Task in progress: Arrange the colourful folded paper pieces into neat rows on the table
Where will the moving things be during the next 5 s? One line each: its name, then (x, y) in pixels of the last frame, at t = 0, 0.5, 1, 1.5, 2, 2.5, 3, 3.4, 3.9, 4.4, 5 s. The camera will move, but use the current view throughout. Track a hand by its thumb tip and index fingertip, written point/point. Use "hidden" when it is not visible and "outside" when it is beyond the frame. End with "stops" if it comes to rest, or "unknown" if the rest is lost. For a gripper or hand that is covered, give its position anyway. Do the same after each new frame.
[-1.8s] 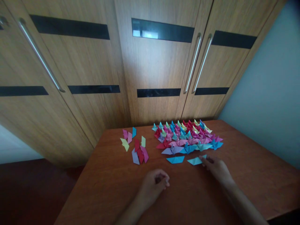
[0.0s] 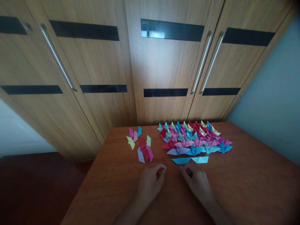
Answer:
lavender paper boat: (141, 156) (142, 159) (137, 157) (156, 162) (177, 173) (186, 170) (225, 166) (218, 159) stops
left hand: (163, 171)/(167, 172) (147, 163)/(144, 151) (135, 163)/(138, 159) (155, 160)/(155, 160) (178, 175)/(178, 176) (175, 172)/(175, 175) (171, 170)/(170, 173) (173, 173)/(172, 177) (173, 173)/(172, 177) (147, 159)/(147, 150) (137, 160)/(142, 153)
right hand: (182, 167)/(186, 176) (172, 174)/(176, 183) (172, 175)/(175, 183) (175, 173)/(175, 180) (178, 171)/(178, 171) (192, 169)/(190, 173) (227, 163)/(232, 171) (221, 157)/(224, 162) (223, 157)/(225, 161) (178, 163)/(181, 171) (171, 170)/(174, 178)

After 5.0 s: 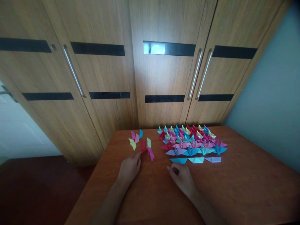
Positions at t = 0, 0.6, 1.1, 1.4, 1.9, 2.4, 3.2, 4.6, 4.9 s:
red paper boat: (142, 153) (153, 153) (171, 163) (168, 161) (169, 161) (171, 160) hidden (228, 155) (229, 155)
left hand: (139, 158)/(143, 153) (147, 156)/(146, 156) (176, 172)/(174, 171) (174, 170)/(174, 171) (167, 163)/(167, 166) (168, 164)/(169, 165) (172, 168)/(172, 172) (172, 171)/(173, 175) (172, 170)/(173, 175)
right hand: (169, 167)/(172, 175) (169, 166)/(170, 173) (175, 163)/(171, 164) (173, 163)/(171, 167) (169, 167)/(170, 167) (175, 163)/(174, 165) unknown

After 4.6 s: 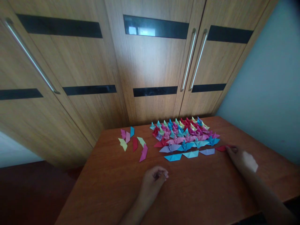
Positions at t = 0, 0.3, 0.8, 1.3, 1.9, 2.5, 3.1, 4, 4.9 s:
magenta paper boat: (144, 153) (144, 153) (144, 153) (145, 153) (147, 159) (159, 171) (184, 169) (185, 162) (185, 163)
left hand: (167, 173)/(168, 176) (166, 172)/(168, 176) (151, 164)/(152, 161) (145, 155)/(143, 152) (145, 161)/(147, 160) (160, 173)/(158, 177) (176, 172)/(181, 172) (197, 191)/(192, 175) (140, 150)/(140, 146)
right hand: (227, 148)/(229, 150) (229, 150)/(229, 150) (167, 171)/(165, 175) (161, 170)/(158, 174) (161, 169)/(158, 172) (162, 169)/(161, 173) (190, 165)/(187, 165) (198, 164)/(196, 159) (184, 171)/(180, 168)

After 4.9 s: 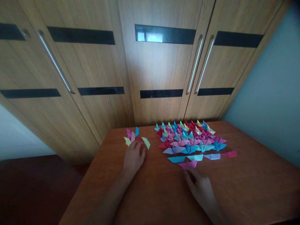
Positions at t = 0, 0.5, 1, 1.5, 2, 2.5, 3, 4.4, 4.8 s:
yellow paper boat: (127, 141) (129, 144) (129, 145) (154, 159) (164, 177) (166, 175) (169, 174) (206, 163) (207, 161)
left hand: (144, 149)/(144, 145) (132, 144)/(129, 137) (130, 150)/(132, 137) (154, 166)/(153, 162) (166, 181)/(164, 182) (164, 174)/(166, 178) (163, 173)/(163, 175) (162, 172)/(163, 174) (162, 171)/(163, 173)
right hand: (187, 173)/(183, 170) (169, 177)/(163, 178) (169, 176)/(164, 177) (169, 173)/(166, 171) (166, 178)/(167, 182) (170, 173)/(167, 179) (175, 170)/(173, 174) (214, 161)/(217, 158) (202, 164)/(200, 159)

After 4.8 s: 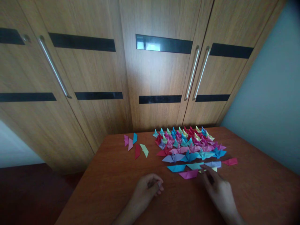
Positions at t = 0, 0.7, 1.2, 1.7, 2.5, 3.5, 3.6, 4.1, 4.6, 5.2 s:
red paper boat: (137, 151) (137, 150) (137, 153) (135, 157) (158, 181) (203, 171) (222, 168) (230, 172) (227, 171) (227, 170)
left hand: (161, 182)/(162, 184) (139, 153)/(138, 148) (135, 157)/(138, 148) (136, 160)/(135, 152) (161, 182)/(159, 185) (159, 179)/(159, 182) stops
right hand: (203, 173)/(201, 168) (160, 187)/(153, 188) (160, 186)/(153, 188) (160, 185)/(154, 187) (162, 181)/(160, 184) (211, 170)/(209, 171) (230, 169)/(228, 170) (233, 169)/(240, 168) (231, 168)/(232, 167) (232, 167)/(233, 164)

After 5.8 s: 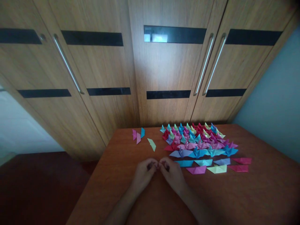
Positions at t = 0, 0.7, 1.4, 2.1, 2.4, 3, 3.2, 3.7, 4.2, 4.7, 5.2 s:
magenta paper boat: (134, 134) (135, 134) (137, 152) (136, 150) (145, 149) (193, 182) (196, 183) (192, 180) stops
light pink paper boat: (138, 137) (139, 139) (141, 158) stops
left hand: (157, 165)/(159, 166) (140, 141)/(141, 136) (138, 153)/(139, 150) (134, 152)/(135, 148) (145, 151)/(143, 151) (186, 180)/(189, 180) (189, 183)/(192, 179) (208, 220)/(203, 194) (208, 218)/(203, 192) (170, 174)/(172, 163) (138, 163)/(139, 158)
right hand: (162, 166)/(160, 168) (161, 169)/(159, 171) (161, 170)/(159, 172) (162, 169)/(159, 171) (164, 165)/(162, 168) (215, 194)/(212, 193) (214, 195)/(211, 195) (212, 195)/(208, 193) (212, 195)/(208, 191) (211, 195)/(207, 192) (174, 190)/(170, 194)

